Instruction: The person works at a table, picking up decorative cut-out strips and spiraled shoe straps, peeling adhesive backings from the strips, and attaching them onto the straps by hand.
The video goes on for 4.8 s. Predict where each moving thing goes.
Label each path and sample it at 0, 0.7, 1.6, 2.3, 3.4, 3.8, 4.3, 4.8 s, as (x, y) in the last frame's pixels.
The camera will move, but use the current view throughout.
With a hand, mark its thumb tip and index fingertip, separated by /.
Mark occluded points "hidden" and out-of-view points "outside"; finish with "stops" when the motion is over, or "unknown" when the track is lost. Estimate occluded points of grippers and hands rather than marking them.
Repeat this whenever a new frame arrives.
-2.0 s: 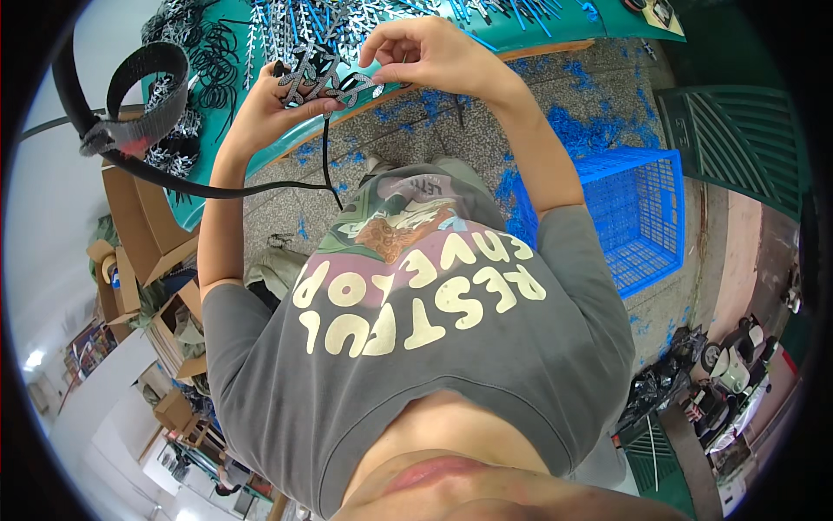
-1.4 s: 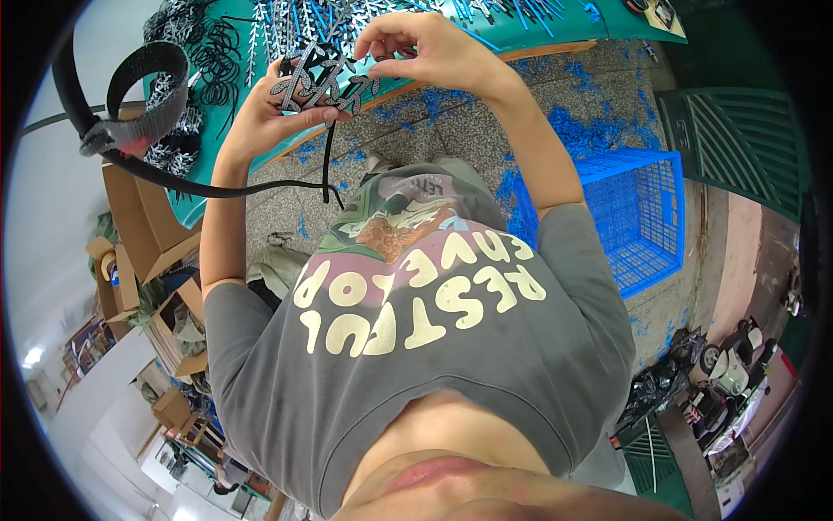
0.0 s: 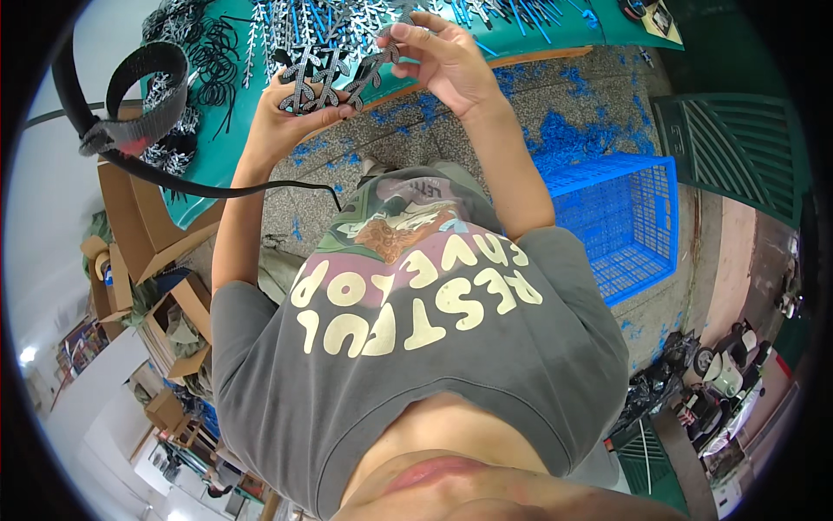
black spiral strap with silver leaf trim: (325, 79) (285, 87) (248, 93) (236, 83) (218, 97) (217, 94) (217, 106) (211, 115)
left hand: (337, 113)/(337, 101) (306, 128)/(305, 110) (266, 125)/(264, 95) (251, 88)/(257, 81) (236, 116)/(234, 107) (234, 101)/(240, 96) (246, 121)/(244, 116) (244, 130)/(237, 127)
right hand: (404, 31)/(395, 28) (353, 32)/(357, 12) (270, 64)/(274, 36) (242, 61)/(241, 44) (232, 67)/(239, 56) (224, 76)/(228, 72) (227, 53)/(236, 37) (217, 57)/(218, 47)

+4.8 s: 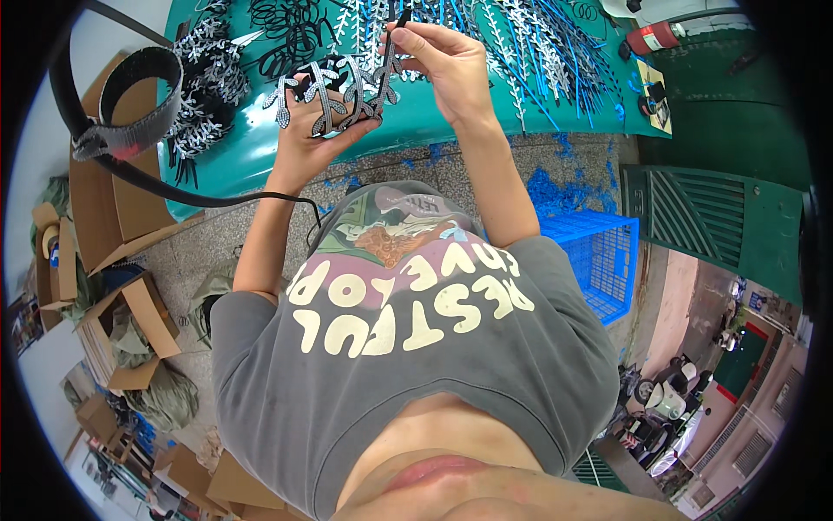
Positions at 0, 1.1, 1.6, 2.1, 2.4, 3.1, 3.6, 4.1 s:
black spiral strap with silver leaf trim: (341, 95) (402, 81) hidden hidden hidden hidden hidden hidden
silver leaf strip with blue backing: hidden hidden hidden outside outside (473, 5) (431, 38) (376, 42)
left hand: (369, 129)/(359, 123) (390, 77)/(396, 90) (363, 44)/(373, 51) (435, 16)/(427, 12) outside outside outside (179, 51)/(181, 46)
right hand: (402, 37)/(398, 26) (415, 102)/(398, 58) outside outside outside (480, 23)/outside (420, 85)/(456, 27) (501, 83)/(497, 77)

